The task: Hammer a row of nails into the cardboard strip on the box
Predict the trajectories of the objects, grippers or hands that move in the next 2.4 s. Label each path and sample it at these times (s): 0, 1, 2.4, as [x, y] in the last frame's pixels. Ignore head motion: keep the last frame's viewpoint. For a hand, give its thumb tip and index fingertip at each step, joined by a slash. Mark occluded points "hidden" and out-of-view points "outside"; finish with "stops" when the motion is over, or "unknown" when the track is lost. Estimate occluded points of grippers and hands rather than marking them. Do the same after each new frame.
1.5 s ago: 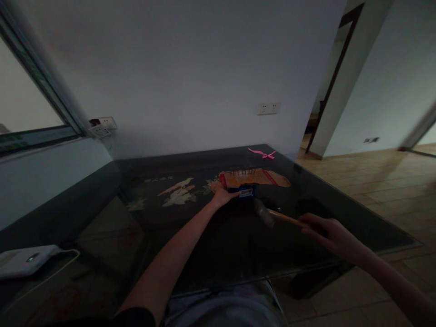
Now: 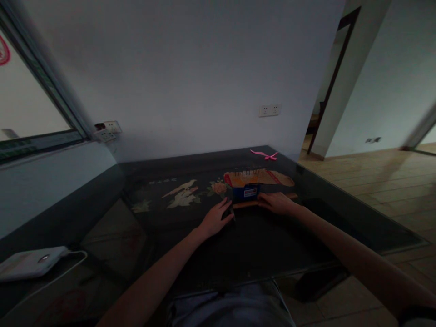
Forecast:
left hand: [233, 216]/[232, 202] [244, 196]/[239, 189] [242, 205]/[238, 194]
right hand: [259, 205]/[259, 202] [262, 194]/[261, 187] [268, 198]/[271, 197]

